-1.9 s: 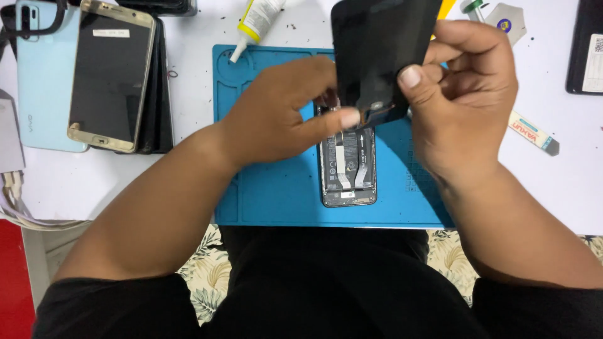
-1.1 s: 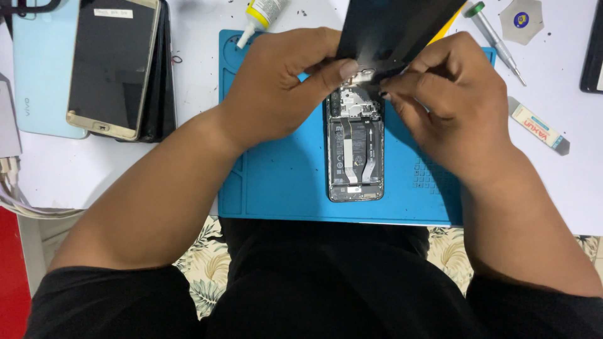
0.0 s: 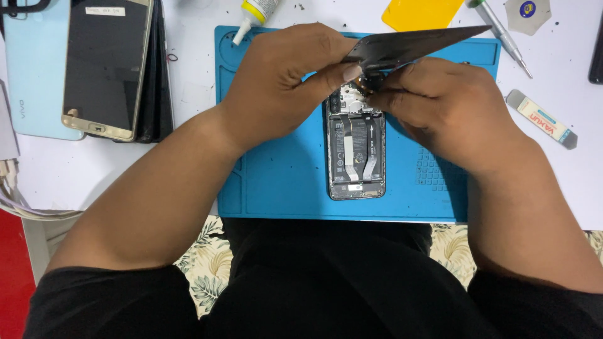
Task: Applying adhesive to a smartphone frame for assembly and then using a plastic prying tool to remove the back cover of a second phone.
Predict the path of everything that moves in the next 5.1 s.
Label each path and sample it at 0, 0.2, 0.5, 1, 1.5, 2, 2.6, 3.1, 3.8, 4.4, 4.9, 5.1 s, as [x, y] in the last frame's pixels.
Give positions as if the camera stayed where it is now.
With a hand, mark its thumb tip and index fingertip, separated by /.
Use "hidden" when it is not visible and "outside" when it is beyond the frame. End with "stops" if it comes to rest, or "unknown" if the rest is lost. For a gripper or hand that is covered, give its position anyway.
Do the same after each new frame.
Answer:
black phone back cover: [410, 47] [409, 47] [411, 46] [410, 46] [409, 45] [409, 40] [405, 30] [397, 29] [405, 28] [411, 36] stops
left hand: [354, 69]/[365, 62] [354, 68]/[365, 61] [354, 68]/[364, 64] [354, 68]/[363, 64] [355, 68]/[365, 62] [353, 67]/[357, 63] [352, 68]/[360, 59] [351, 63]/[361, 55] [354, 63]/[369, 49] [356, 65]/[362, 60] stops
right hand: [382, 96]/[369, 97] [379, 98]/[372, 101] [384, 92]/[374, 97] [376, 99]/[372, 100] [379, 106]/[378, 103] [380, 94]/[374, 95] [381, 97]/[378, 97] [382, 109]/[373, 98] [419, 128]/[379, 103] [399, 116]/[375, 100] [408, 127]/[379, 103] [406, 122]/[379, 101]

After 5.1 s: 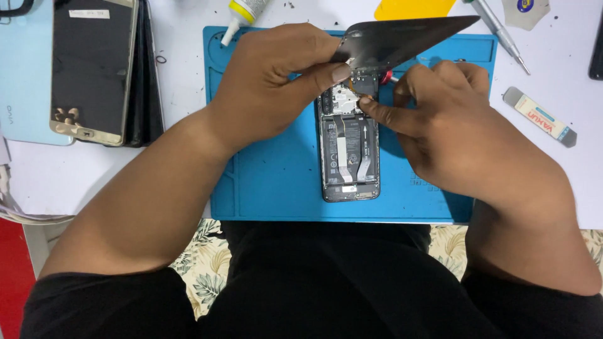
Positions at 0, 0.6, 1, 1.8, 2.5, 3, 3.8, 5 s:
black phone back cover: [399, 40] [402, 43] [402, 44] [405, 49] stops
left hand: [343, 70]/[347, 65] [345, 70]/[355, 64] [345, 70]/[354, 65] [347, 74]/[357, 66] [346, 72]/[356, 65] [346, 74]/[360, 61] stops
right hand: [400, 123]/[372, 102] [407, 127]/[369, 104] [405, 124]/[368, 106] [402, 125]/[373, 105] [390, 129]/[367, 108] [391, 122]/[367, 105] [378, 117]/[362, 103] [383, 117]/[368, 112]

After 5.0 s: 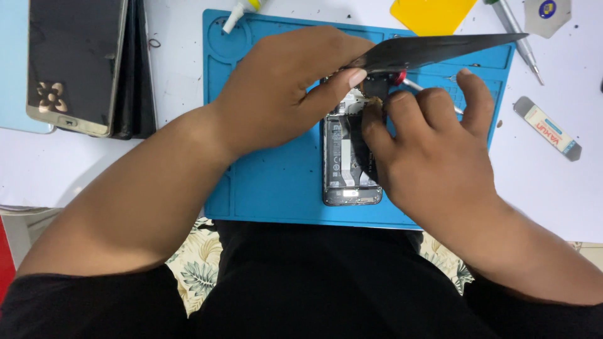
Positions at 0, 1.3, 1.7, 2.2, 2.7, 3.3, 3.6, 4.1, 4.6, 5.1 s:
black phone back cover: [431, 52] [435, 53] [433, 54] [433, 55] [429, 81] [368, 131] [369, 135] [369, 139] [366, 143] [360, 139]
left hand: [355, 76]/[377, 58] [356, 78]/[375, 56] [354, 77]/[376, 55] [353, 78]/[373, 59] [354, 84]/[383, 64] [308, 67]/[361, 51] [318, 72]/[364, 54] [323, 72]/[364, 57] [327, 77]/[363, 61] [328, 79]/[362, 61]
right hand: [394, 120]/[378, 113] [395, 119]/[377, 107] [386, 118]/[372, 104] [390, 124]/[374, 105] [403, 141]/[412, 144] [376, 163]/[366, 162] [379, 171]/[366, 171] [375, 186]/[367, 179] [383, 203]/[359, 173] [379, 213]/[340, 160]

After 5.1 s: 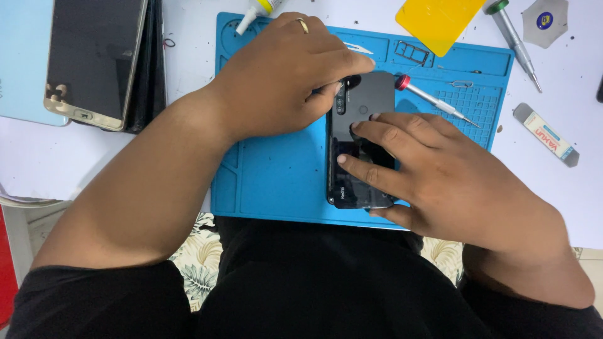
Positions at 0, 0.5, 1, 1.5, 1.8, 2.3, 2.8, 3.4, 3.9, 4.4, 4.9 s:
black phone back cover: [364, 139] [359, 139] [359, 137] [360, 137] [360, 138] [380, 120] [362, 143] [356, 157] [360, 130] [362, 54] [370, 48]
black Redmi smartphone body: [357, 140] [357, 140] [359, 137] [360, 137] [360, 138] [380, 120] [362, 143] [356, 157] [360, 130] [362, 54] [370, 48]
left hand: [334, 81]/[367, 65] [337, 104]/[372, 73] [328, 159]/[379, 75] [326, 158]/[381, 74] [322, 159]/[384, 70] [370, 137]/[396, 22] [349, 72]/[321, 102] [362, 82]/[305, 95] [365, 59]/[352, 89] outside/[307, 7] [327, 28]/outside
right hand: [380, 212]/[345, 159] [365, 208]/[349, 154] [384, 148]/[392, 97] [409, 112]/[412, 63] [417, 99]/[405, 66] [401, 110]/[391, 99] [380, 134]/[368, 120] [368, 138]/[366, 142] [384, 120]/[366, 128] [392, 124]/[408, 61] [428, 93]/[437, 39]

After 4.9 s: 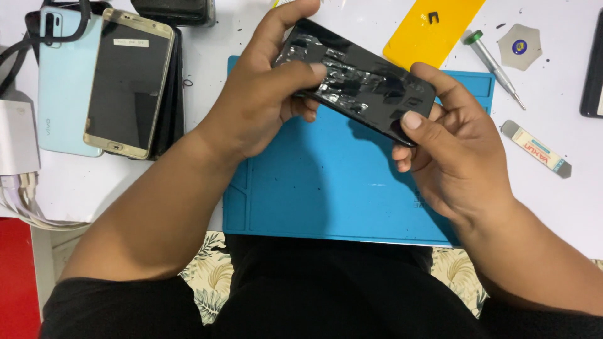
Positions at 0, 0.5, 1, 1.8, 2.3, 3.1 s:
black phone back cover: [356, 82] [362, 74] [372, 88] [365, 128] [359, 128] hidden
black Redmi smartphone body: [356, 82] [362, 74] [372, 88] [365, 128] [359, 128] [129, 58]
left hand: [318, 69]/[317, 8] [345, 92]/outside [351, 98]/[353, 96] [359, 163]/[354, 166] [346, 167]/[389, 93] [169, 95]/[76, 13]
right hand: [409, 118]/[415, 72] [388, 136]/[411, 88] [379, 135]/[358, 151] [386, 136]/[382, 145] [366, 144]/[362, 145] [356, 167]/[354, 178]

